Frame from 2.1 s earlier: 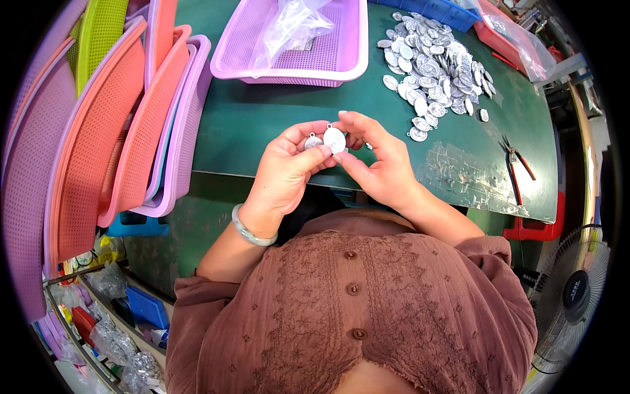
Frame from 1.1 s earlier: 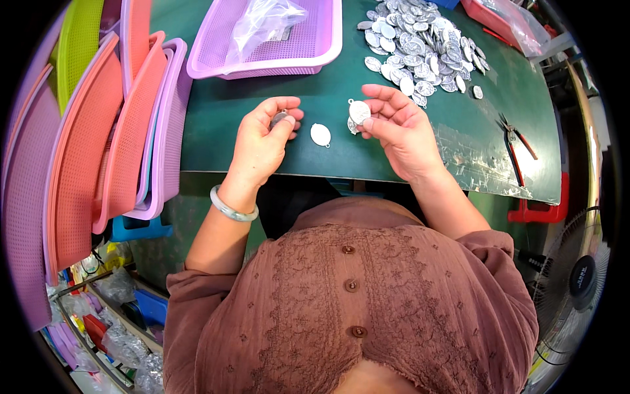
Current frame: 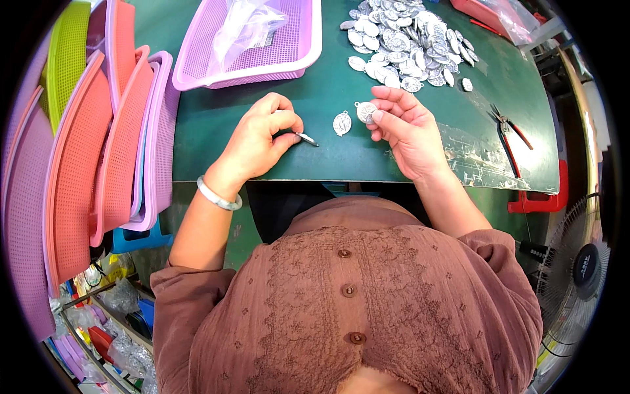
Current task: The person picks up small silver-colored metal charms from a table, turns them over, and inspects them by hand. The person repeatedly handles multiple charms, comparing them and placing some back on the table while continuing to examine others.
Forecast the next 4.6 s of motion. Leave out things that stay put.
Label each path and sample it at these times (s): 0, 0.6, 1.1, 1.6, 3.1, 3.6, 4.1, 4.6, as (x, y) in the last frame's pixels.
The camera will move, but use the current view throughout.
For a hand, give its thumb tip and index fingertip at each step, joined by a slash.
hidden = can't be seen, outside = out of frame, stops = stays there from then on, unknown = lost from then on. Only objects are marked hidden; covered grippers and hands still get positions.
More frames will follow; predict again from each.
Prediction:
oval silver charm: hidden (282, 124) (282, 124) (282, 124) (287, 138) (303, 140) (410, 122) (475, 118)
oval silver charm: (366, 112) (360, 123) (353, 129) (257, 167) (273, 168) (294, 165) (259, 151) (264, 154)
left hand: (291, 136)/(297, 127) (264, 121)/(272, 106) (278, 136)/(276, 116) (251, 155)/(259, 148) (273, 140)/(282, 140) (295, 139)/(304, 137) (252, 132)/(269, 122) (234, 138)/(267, 127)
right hand: (378, 111)/(374, 92) (371, 124)/(368, 102) (362, 132)/(359, 108) (308, 118)/(293, 102) (296, 146)/(284, 111) (310, 156)/(303, 110) (443, 97)/(445, 92) (423, 122)/(424, 106)

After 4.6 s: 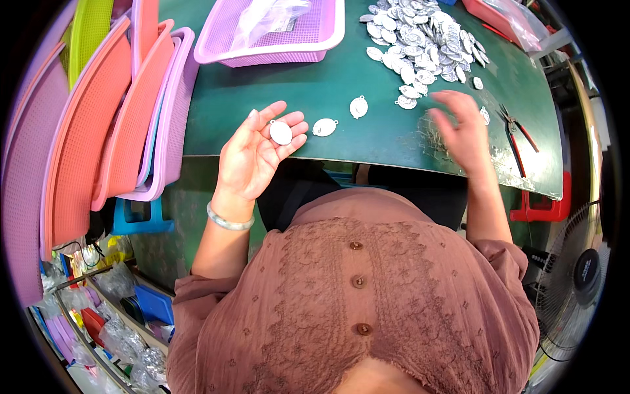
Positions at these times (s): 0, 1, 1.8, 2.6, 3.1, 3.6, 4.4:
oval silver charm: (281, 132) (284, 133) hidden (305, 113) (342, 99) (348, 104) (310, 125)
oval silver charm: (325, 127) (325, 129) (339, 124) (369, 126) stops
oval silver charm: hidden hidden hidden hidden (407, 51) (369, 88) (336, 99)
left hand: (252, 113)/(284, 106) (270, 128)/(288, 104) (304, 123)/(308, 116) (309, 95)/(322, 87) (352, 77)/(364, 82) (357, 81)/(368, 82) (319, 98)/(335, 95)
right hand: (436, 112)/(438, 97) (340, 130)/(318, 107) (347, 115)/(337, 95) (425, 60)/(420, 40) (416, 62)/(411, 52) (419, 55)/(412, 39) (410, 50)/(408, 43)

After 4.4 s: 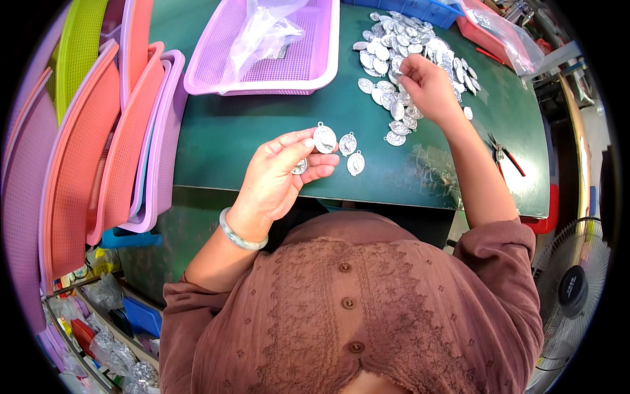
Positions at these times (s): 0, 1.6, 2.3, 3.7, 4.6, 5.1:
oval silver charm: (325, 139) (319, 149) (316, 148) (320, 146) (319, 151) (318, 152)
oval silver charm: hidden (341, 146) (377, 151) (378, 151) hidden hidden
oval silver charm: hidden hidden hidden (355, 127) (341, 142) (339, 144)
left hand: (307, 138)/(323, 133) (316, 149)/(324, 141) (318, 144)/(324, 143) (305, 131)/(327, 134) stops
right hand: (401, 81)/(400, 74) (346, 143)/(338, 139) (379, 153)/(376, 142) (364, 122)/(358, 114) (351, 135)/(343, 129) (350, 135)/(341, 130)

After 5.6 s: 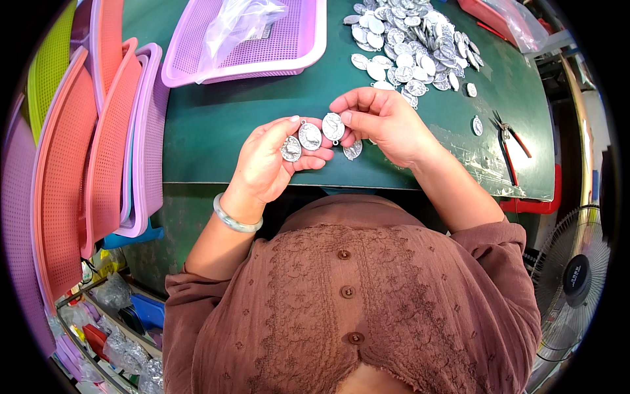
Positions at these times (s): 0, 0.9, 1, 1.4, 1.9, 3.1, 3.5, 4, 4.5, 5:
oval silver charm: (290, 149) (287, 149) (287, 149) (285, 149) (287, 148) (287, 143) (288, 143) (289, 143) (287, 138) (277, 151)
oval silver charm: (310, 136) (307, 137) (306, 136) (305, 136) (307, 134) (309, 128) (310, 129) (312, 130) (300, 126) (289, 142)
oval silver charm: (333, 126) (333, 130) (336, 132) (335, 122) (330, 124) (333, 123) (334, 124) (334, 124) (321, 113) (304, 127)
left hand: (293, 116)/(321, 126) (289, 116)/(317, 125) (289, 116)/(316, 124) (288, 117)/(314, 126) (289, 115)/(317, 123) (284, 109)/(317, 119) (277, 103)/(322, 117) (274, 102)/(323, 119) (308, 108)/(312, 112) (293, 119)/(300, 122)
right hand: (344, 117)/(334, 111) (341, 126)/(331, 121) (343, 124)/(337, 119) (345, 121)/(346, 118) (346, 122)/(339, 114) (345, 128)/(338, 115) (344, 129)/(337, 115) (345, 131)/(337, 114) (341, 114)/(333, 95) (375, 145)/(367, 124)

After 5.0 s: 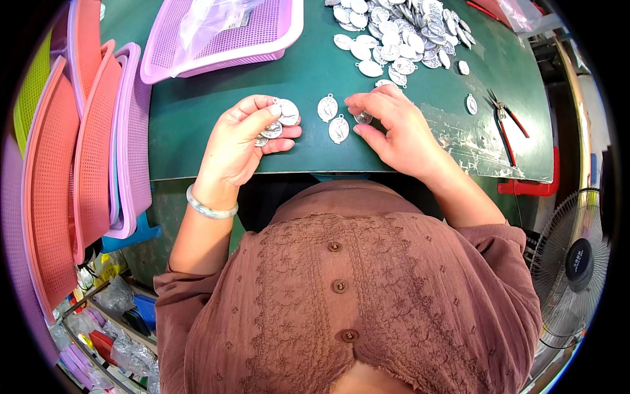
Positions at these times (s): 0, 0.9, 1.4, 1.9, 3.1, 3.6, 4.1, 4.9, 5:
oval silver charm: (260, 139) (259, 138) (260, 134) (260, 134) hidden (297, 108) (294, 114) (286, 147) (287, 150)
oval silver charm: (328, 108) (328, 108) (328, 108) (326, 109) (299, 122) (323, 90) (317, 91) (307, 120) (308, 123)
oval silver charm: hidden hidden hidden hidden hidden hidden (363, 36) (328, 104) (329, 107)
left hand: (275, 105)/(283, 107) (269, 107)/(286, 101) (255, 98)/(288, 104) (255, 96)/(289, 104) (294, 113)/(295, 108) (315, 82)/(324, 77) (310, 83)/(320, 75) (304, 114)/(310, 102) (303, 116)/(311, 104)
right hand: (363, 127)/(354, 106) (347, 125)/(342, 93) (339, 112)/(325, 86) (335, 111)/(315, 81) (387, 70)/(377, 47) (376, 49)/(359, 29) (367, 39)/(357, 23) (341, 93)/(331, 78) (341, 95)/(332, 81)

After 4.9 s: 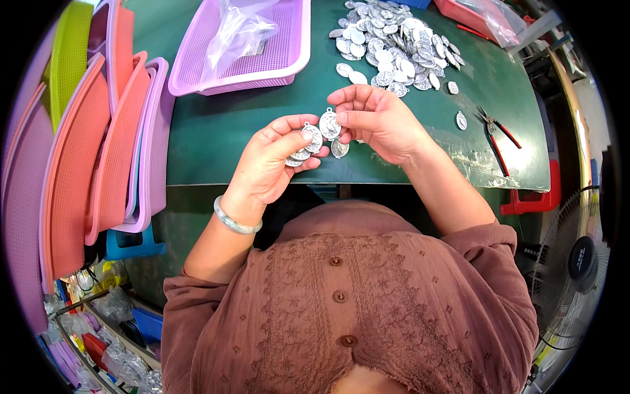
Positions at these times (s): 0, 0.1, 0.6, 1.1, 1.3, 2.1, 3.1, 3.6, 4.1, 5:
oval silver charm: (330, 124) (330, 127) (331, 131) (333, 131) (334, 131) (335, 133) (312, 141) stops
left hand: (309, 132)/(315, 122) (309, 134)/(315, 125) (309, 137)/(316, 128) (306, 139)/(318, 125) (302, 142)/(318, 123) (303, 144)/(317, 125) (305, 139)/(311, 131) stops
right hand: (340, 114)/(333, 102) (341, 116)/(333, 105) (342, 121)/(333, 109) (343, 122)/(333, 109) (344, 121)/(334, 109) (345, 125)/(337, 113) (407, 64)/(398, 51) (383, 50)/(377, 34) (379, 48)/(371, 35) (376, 59)/(360, 37)

